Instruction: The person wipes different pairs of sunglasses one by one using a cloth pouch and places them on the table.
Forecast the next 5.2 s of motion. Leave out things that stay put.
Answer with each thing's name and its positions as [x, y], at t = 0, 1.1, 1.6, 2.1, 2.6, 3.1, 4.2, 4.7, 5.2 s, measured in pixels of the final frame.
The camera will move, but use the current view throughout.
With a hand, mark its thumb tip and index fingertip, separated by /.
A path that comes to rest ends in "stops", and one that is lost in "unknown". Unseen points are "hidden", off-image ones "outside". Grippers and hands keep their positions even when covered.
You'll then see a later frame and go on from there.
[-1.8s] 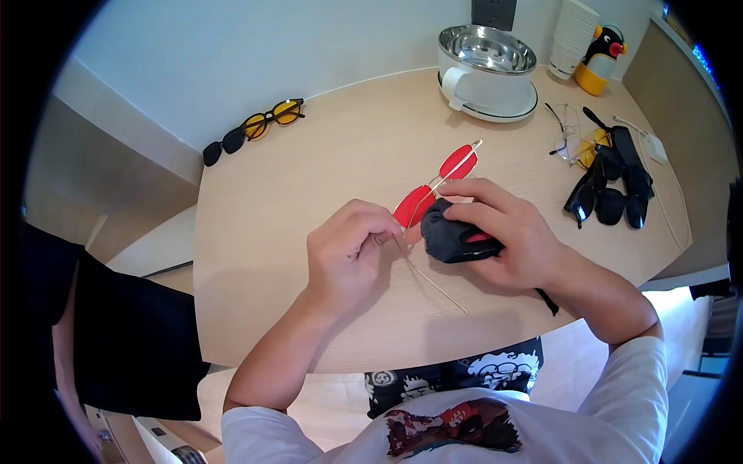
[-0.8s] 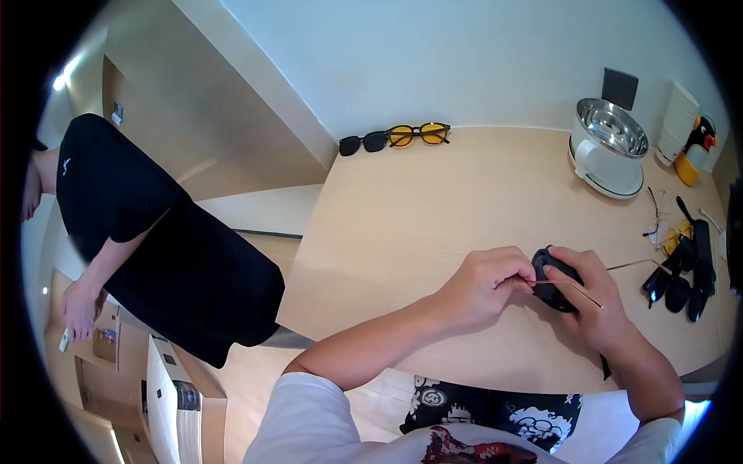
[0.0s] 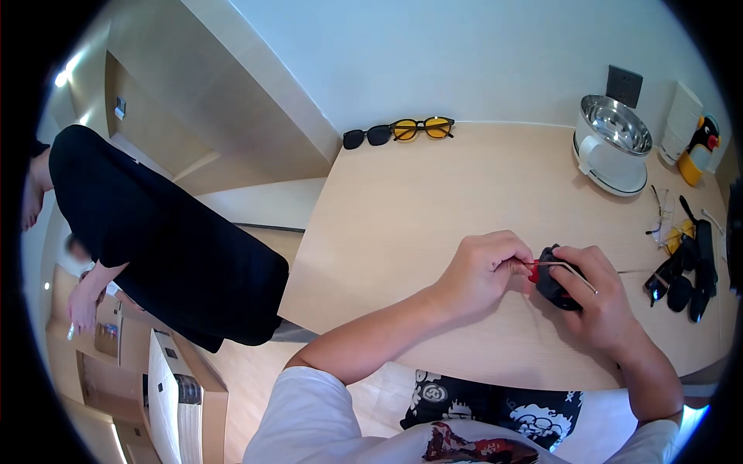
red-lensed wire-frame sunglasses: [535, 271] [529, 266] [536, 254] [540, 253] [564, 237] [544, 256] [525, 194] [578, 238] [629, 222]
dark gray and red cloth pouch: [560, 282] [539, 289] [582, 274] [595, 267] [571, 273] [572, 289] [598, 256] [609, 275] [609, 275]
left hand: [513, 263]/[527, 262] [520, 283]/[526, 269] [505, 239]/[511, 239] [502, 242]/[511, 243] [515, 256]/[521, 257] [508, 245]/[515, 246] [478, 203]/[474, 202] [529, 254]/[520, 246] [515, 228]/[498, 197]
right hand: [558, 300]/[556, 271] [547, 289]/[548, 261] [561, 303]/[567, 270] [570, 285]/[581, 248] [553, 299]/[556, 264] [555, 312]/[554, 278] [587, 275]/[589, 239] [585, 245]/[571, 240] [621, 235]/[621, 226]

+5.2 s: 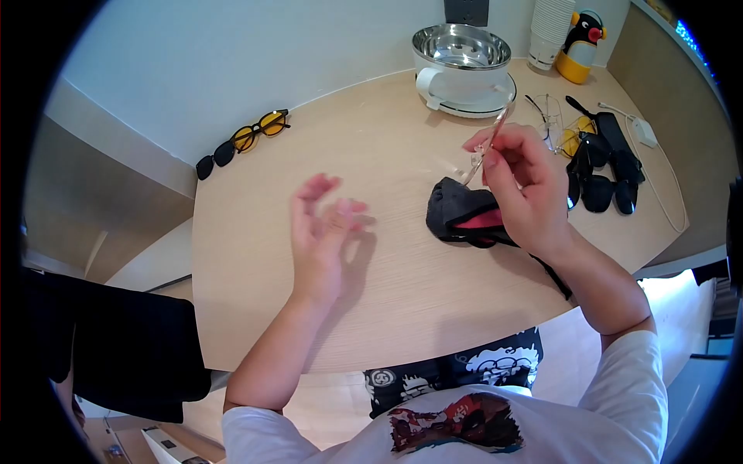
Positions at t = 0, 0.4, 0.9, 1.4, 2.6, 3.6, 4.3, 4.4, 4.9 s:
red-lensed wire-frame sunglasses: [490, 142] [421, 214] [427, 218] [370, 159] [411, 189] [407, 198] [412, 181] [415, 191] [405, 210]
dark gray and red cloth pouch: [467, 216] [467, 216] [467, 216] [446, 210] [470, 170] [431, 235] [503, 150] [473, 182] [451, 194]
left hand: [349, 202]/[329, 174] [393, 248]/[393, 200] [403, 251]/[396, 239] [348, 209]/[344, 225] [365, 231]/[366, 238] [370, 232]/[365, 242] [368, 221]/[367, 233] [377, 228]/[371, 240] [381, 233]/[374, 240]
right hand: [484, 160]/[480, 150] [455, 224]/[442, 206] [457, 225]/[443, 206] [445, 214]/[450, 181] [462, 183]/[466, 146] [439, 238]/[425, 207] [486, 152]/[497, 121] [459, 194]/[464, 160] [453, 211]/[451, 171]

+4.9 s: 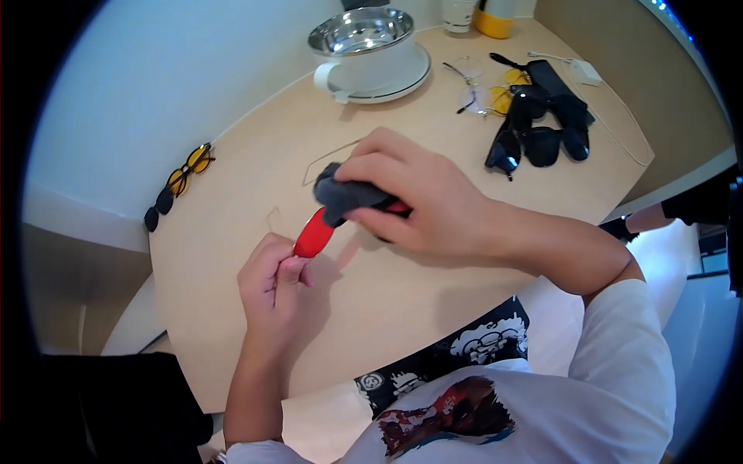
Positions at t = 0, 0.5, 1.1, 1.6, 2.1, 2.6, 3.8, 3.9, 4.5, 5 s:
red-lensed wire-frame sunglasses: [319, 223] [322, 188] [328, 192] [313, 191] [332, 193] [342, 221] [323, 198] [325, 194] [237, 122] [228, 133]
dark gray and red cloth pouch: [353, 197] [347, 243] [350, 252] [366, 204] [409, 193] stops
left hand: [296, 254]/[300, 259] [316, 257]/[320, 261] [324, 261]/[321, 266] [320, 261]/[316, 265] [320, 270]/[310, 262] [328, 275]/[309, 262] [276, 227]/[284, 229] [278, 221]/[286, 225] [246, 222]/[234, 208] [246, 234]/[236, 220]
right hand: [364, 213]/[347, 172] [355, 253]/[330, 223] [354, 267]/[321, 244] [359, 224]/[340, 197] [372, 139]/[362, 112] [377, 144]/[346, 133] [370, 154]/[361, 127] [355, 190]/[333, 153] [243, 120]/[245, 114] [234, 133]/[233, 125]

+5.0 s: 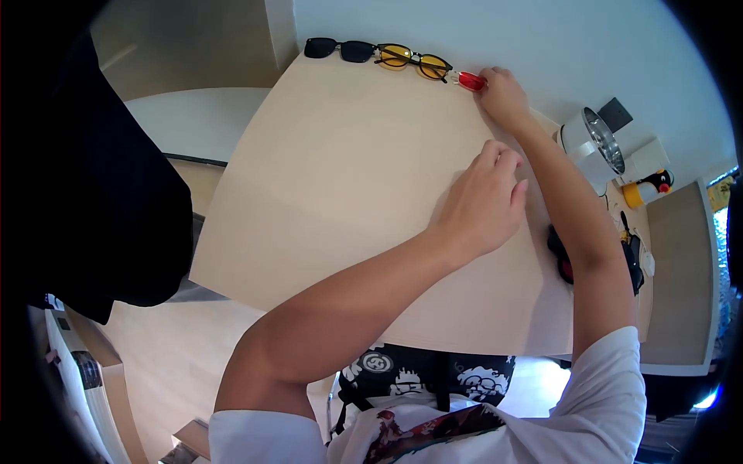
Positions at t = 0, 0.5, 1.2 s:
red-lensed wire-frame sunglasses: [477, 82] [476, 82] [531, 109]
left hand: [519, 186]/[514, 167] [517, 178]/[512, 164] [494, 170]/[496, 159]
right hand: [481, 88]/[482, 82] [486, 88]/[486, 81] [651, 232]/[644, 233]

